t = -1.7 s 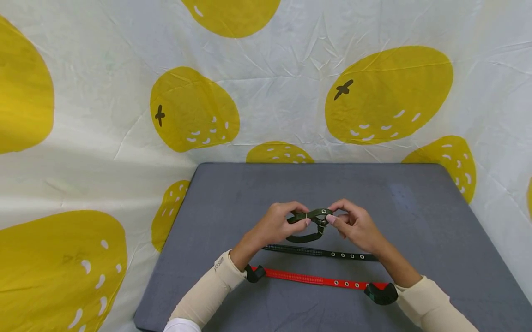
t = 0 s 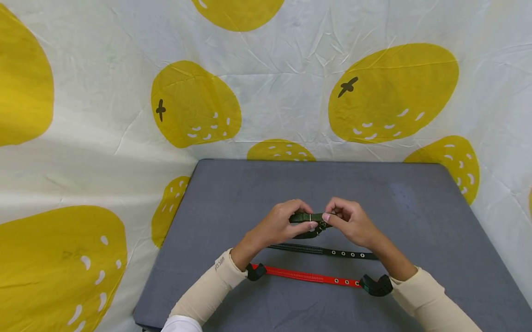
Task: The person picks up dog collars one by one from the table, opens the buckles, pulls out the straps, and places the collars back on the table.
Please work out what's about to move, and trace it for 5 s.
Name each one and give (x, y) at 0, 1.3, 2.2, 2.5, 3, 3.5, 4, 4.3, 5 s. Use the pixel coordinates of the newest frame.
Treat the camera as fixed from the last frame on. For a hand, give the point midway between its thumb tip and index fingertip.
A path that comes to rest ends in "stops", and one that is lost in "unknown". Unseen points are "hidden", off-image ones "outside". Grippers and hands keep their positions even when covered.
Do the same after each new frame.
right hand: (332, 220) (329, 219) (332, 222) (331, 227) (326, 229) (325, 226) (323, 228) (323, 227) (327, 223)

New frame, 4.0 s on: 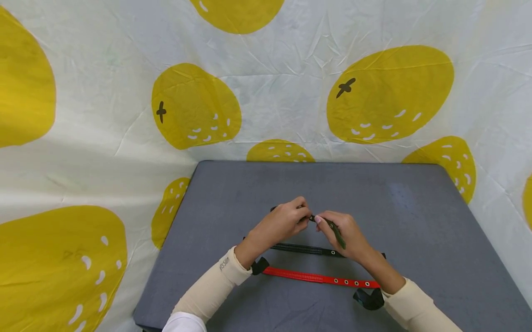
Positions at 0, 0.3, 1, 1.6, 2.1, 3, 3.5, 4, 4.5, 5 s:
olive green dog collar: (313, 219) (313, 218) (313, 214) (316, 215) (313, 221) (306, 230) (304, 232) (306, 241) stops
left hand: (315, 220) (315, 220) (313, 215) (317, 221) (315, 224) (314, 217) (314, 211) (313, 214) (312, 208) (312, 207)
right hand: (322, 226) (322, 225) (326, 221) (330, 220) (330, 221) (328, 216) (327, 222) (327, 223) (332, 219) (330, 220)

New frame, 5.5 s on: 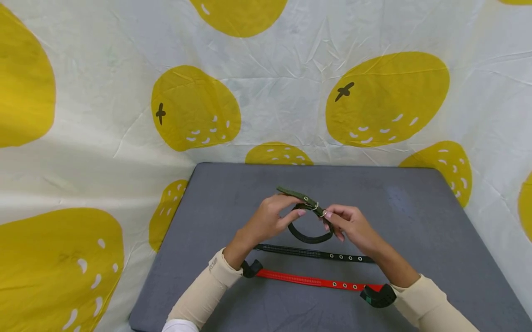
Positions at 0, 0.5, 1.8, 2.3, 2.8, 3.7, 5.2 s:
left hand: (311, 210) (302, 208) (316, 215) (314, 216) (319, 219) (318, 226) (318, 220)
right hand: (329, 219) (333, 220) (338, 228) (343, 232) (332, 229) (328, 230) (336, 223)

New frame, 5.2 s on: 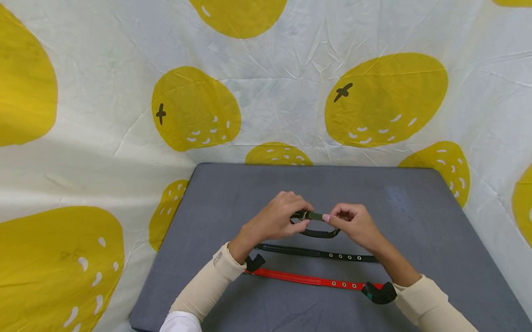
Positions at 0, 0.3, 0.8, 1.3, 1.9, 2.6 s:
olive green dog collar: (314, 233) (315, 236) (319, 220) (322, 212) stops
left hand: (317, 218) (315, 219) (300, 203) (283, 194) (260, 190) (262, 208)
right hand: (334, 222) (336, 223) (356, 207) (371, 199) (384, 192) (386, 207)

